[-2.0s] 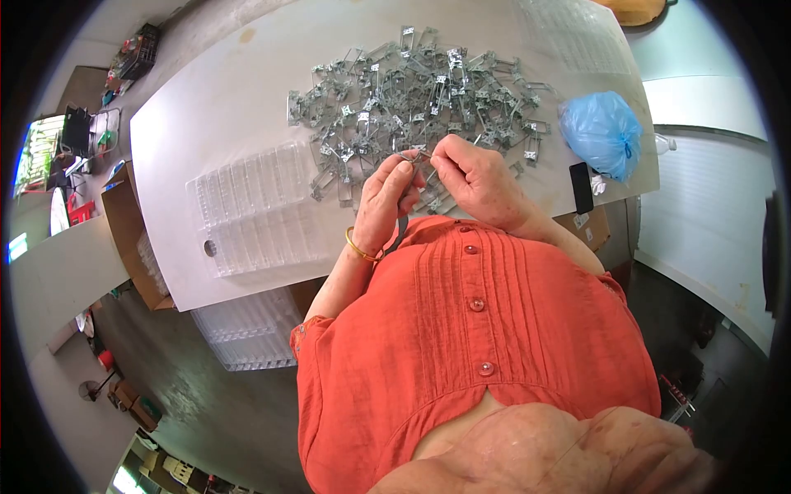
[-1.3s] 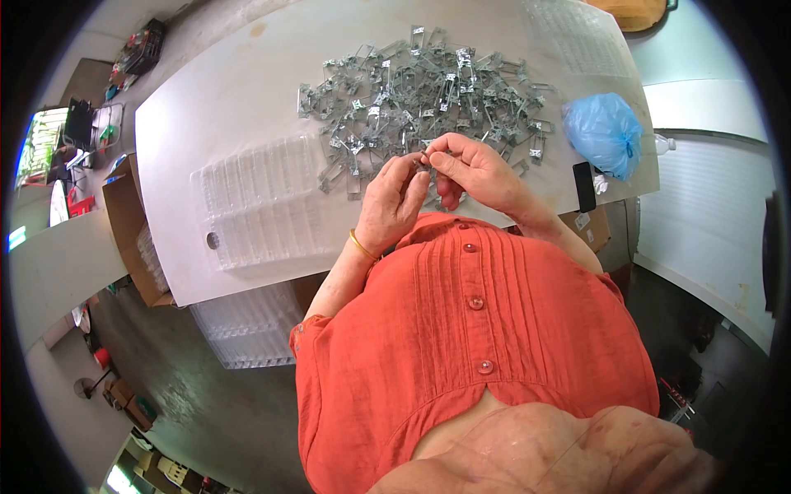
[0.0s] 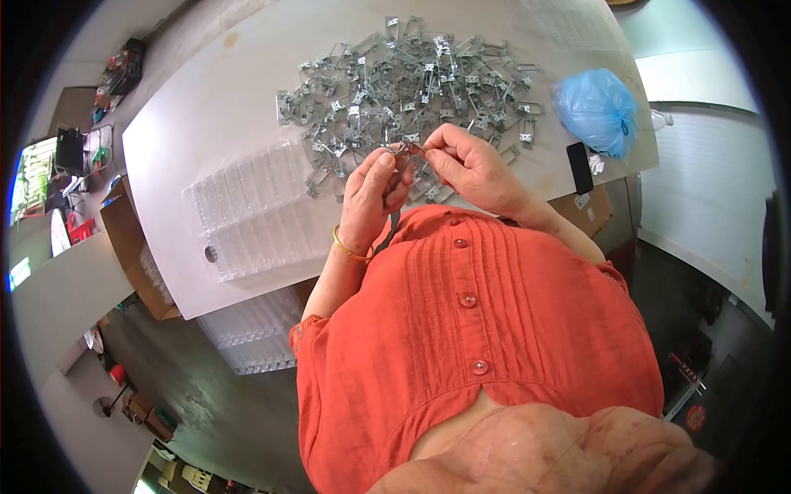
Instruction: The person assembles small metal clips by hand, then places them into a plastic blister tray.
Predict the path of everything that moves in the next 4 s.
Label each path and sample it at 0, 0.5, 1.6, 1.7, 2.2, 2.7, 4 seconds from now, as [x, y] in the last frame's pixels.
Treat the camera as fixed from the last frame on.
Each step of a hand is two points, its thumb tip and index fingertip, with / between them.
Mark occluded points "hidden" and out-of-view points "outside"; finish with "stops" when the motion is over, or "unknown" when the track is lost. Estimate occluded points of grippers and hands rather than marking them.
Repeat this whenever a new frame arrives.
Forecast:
small metal clip: [398, 153] [412, 185] [374, 213] [361, 211] [376, 163] [383, 175] [393, 215]
thin metal pick tool: [419, 148] hidden hidden hidden [409, 165] [396, 163] hidden
left hand: [385, 155]/[410, 150] [405, 190]/[403, 172] [349, 210]/[374, 192] [339, 225]/[360, 169] [368, 173]/[361, 138] [367, 161]/[391, 162] [380, 209]/[388, 202]
right hand: [432, 156]/[428, 157] [426, 172]/[414, 172] [403, 200]/[407, 199] [415, 173]/[416, 178] [422, 152]/[416, 164] [410, 169]/[405, 166] [397, 207]/[391, 204]

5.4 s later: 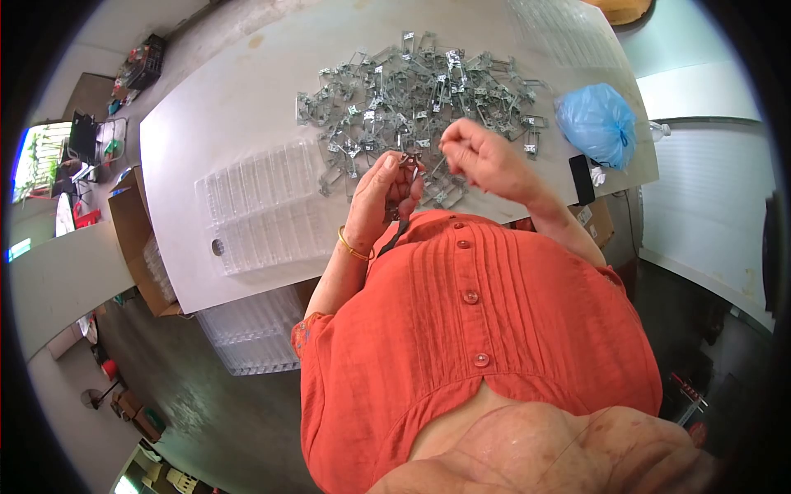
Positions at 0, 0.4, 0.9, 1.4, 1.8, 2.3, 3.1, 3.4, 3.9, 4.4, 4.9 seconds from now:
small metal clip: [408, 170] [407, 170] [422, 187] [424, 198] [416, 189] [406, 176] [417, 169] [407, 176] [379, 174] [402, 186] [308, 197]
thin metal pick tool: [438, 164] [422, 161] [428, 166] [433, 171] [438, 174] [418, 168] hidden hidden [389, 161] hidden hidden
left hand: [387, 155]/[417, 169] [392, 162]/[410, 170] [413, 185]/[415, 183] [429, 213]/[419, 204] [445, 237]/[439, 230] [385, 157]/[420, 175] [394, 180]/[410, 187] [389, 203]/[398, 200] [367, 196]/[383, 202] [394, 208]/[394, 201] [307, 203]/[296, 199]
right hand: [450, 145]/[449, 150] [433, 165]/[429, 167] [440, 174]/[430, 172] [425, 190]/[427, 194] [445, 143]/[443, 150] [430, 172]/[423, 172] [432, 155]/[429, 152] [416, 167]/[412, 163] [402, 167]/[401, 164] [409, 169]/[407, 158] [407, 197]/[401, 190]

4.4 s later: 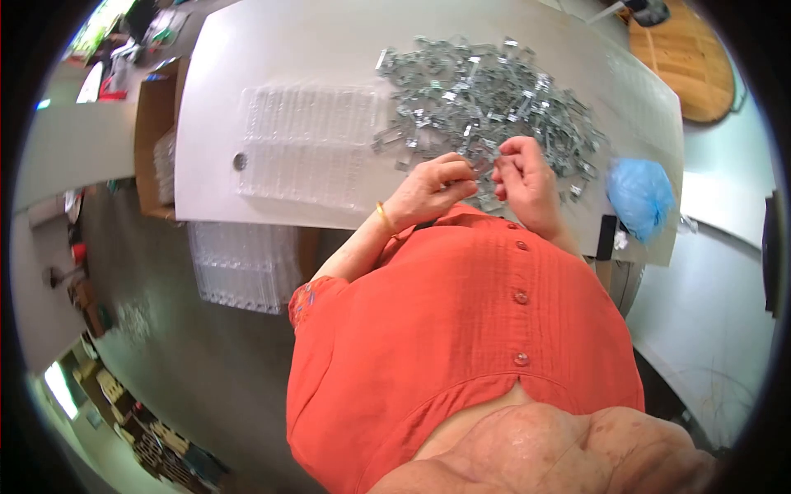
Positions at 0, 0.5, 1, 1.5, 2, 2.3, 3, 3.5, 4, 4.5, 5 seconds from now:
small metal clip: [480, 173] [370, 145] [239, 176] [236, 164] [241, 163] [243, 162] [240, 174] stops
small metal clip: [387, 136] [387, 136] [387, 136] [387, 136] [387, 136] [387, 136] [387, 136] [387, 136] [387, 136] [392, 133] [404, 131]
left hand: [471, 189]/[471, 183] [369, 150]/[357, 142] [247, 184]/[235, 187] [240, 170]/[234, 173] [242, 171]/[239, 171] [240, 176]/[242, 172] [231, 193]/[229, 186] [227, 172]/[228, 173] [363, 153]/[368, 152] [394, 147]/[392, 137] [405, 138]/[401, 133]
right hand: [501, 160]/[502, 150] [482, 185]/[477, 176] [468, 194]/[465, 193] [453, 189]/[451, 189] [445, 183]/[443, 183] [445, 181]/[444, 181] [444, 185]/[443, 186] [450, 191]/[449, 190] [469, 199]/[468, 198] [510, 205]/[508, 203] [521, 203]/[519, 201]

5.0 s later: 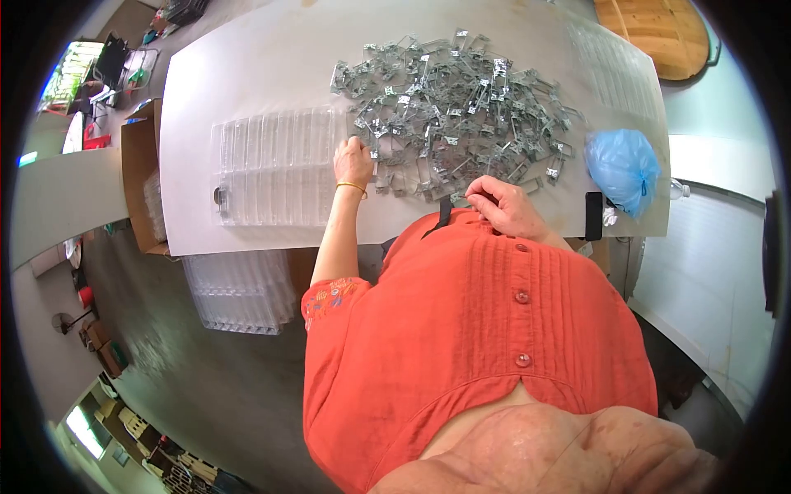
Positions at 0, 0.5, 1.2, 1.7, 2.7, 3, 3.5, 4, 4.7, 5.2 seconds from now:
small metal clip: [363, 143] [449, 164] [469, 186] [474, 190] [443, 210] [440, 208] [430, 180] [447, 169] [477, 180] [465, 193]
thin metal pick tool: hidden [476, 163] [494, 164] [499, 174] hidden hidden [450, 180] [469, 169] [472, 178] [474, 184]
left hand: [364, 150]/[360, 146] [440, 155]/[434, 159] [476, 175]/[460, 166] [483, 184]/[466, 170] [453, 222]/[447, 199] [438, 220]/[440, 211] [415, 175]/[446, 185] [443, 168]/[461, 172] [471, 184]/[472, 181] [468, 213]/[452, 195]
right hand: [475, 199]/[473, 197] [491, 168]/[489, 165] [507, 173]/[508, 170] [512, 181]/[512, 171] [462, 212]/[461, 202] [478, 178]/[476, 176] [463, 188]/[461, 188] [484, 173]/[482, 172] [496, 168]/[485, 176] [483, 156]/[484, 165]

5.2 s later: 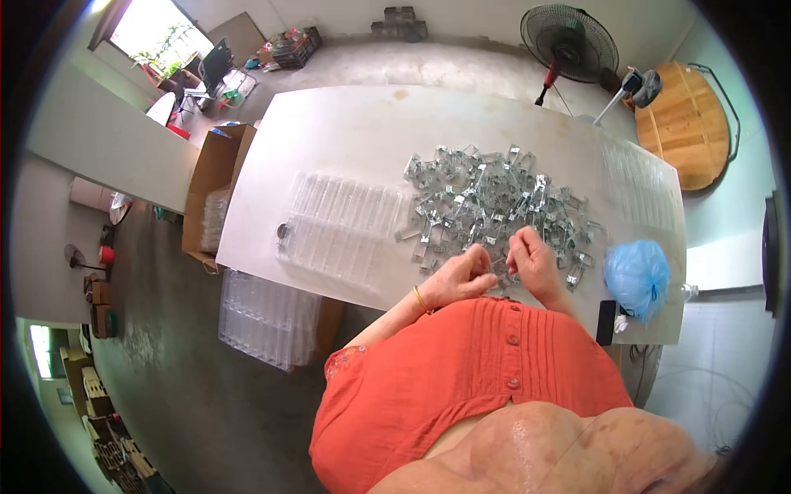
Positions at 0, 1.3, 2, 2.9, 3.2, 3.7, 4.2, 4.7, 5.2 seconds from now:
small metal clip: [493, 267] [493, 261] [494, 241] [487, 256] [484, 256] [488, 255] [500, 261] [501, 268] [492, 262]
left hand: [493, 279]/[483, 267] [492, 268]/[495, 254] [502, 257]/[503, 228] [479, 245]/[480, 263] [477, 248]/[479, 263] [485, 250]/[488, 249] [496, 263]/[496, 255] [501, 275]/[491, 267] [494, 262]/[492, 264]
right hand: [511, 240]/[510, 248] [504, 258]/[500, 262] [523, 245]/[516, 247] [498, 265]/[500, 264] [502, 260]/[502, 258] [512, 260]/[513, 258] [516, 264]/[517, 252] [508, 258]/[505, 257] [530, 234]/[526, 233]

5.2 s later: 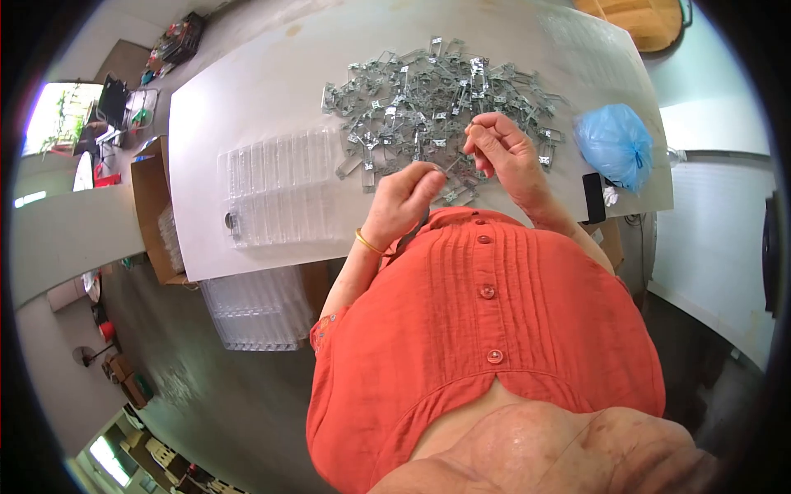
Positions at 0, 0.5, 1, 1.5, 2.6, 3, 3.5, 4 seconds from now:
small metal clip: [439, 177] [427, 170] [441, 177] [472, 180] [477, 149] [434, 171] [394, 193] [370, 181]
thin metal pick tool: [456, 161] [438, 163] hidden hidden [487, 147] [443, 168] [418, 170] [391, 173]
left hand: [441, 177]/[441, 177] [416, 166]/[433, 175] [437, 182]/[429, 180] [470, 191]/[458, 182] [468, 144]/[479, 156] [422, 166]/[435, 177] [387, 196]/[389, 196] [377, 201]/[360, 180]
right hand: [474, 131]/[469, 131] [451, 168]/[442, 169] [457, 172]/[445, 167] [472, 164]/[464, 171] [499, 146]/[494, 151] [452, 170]/[450, 175] [399, 189]/[397, 196] [401, 181]/[398, 186]

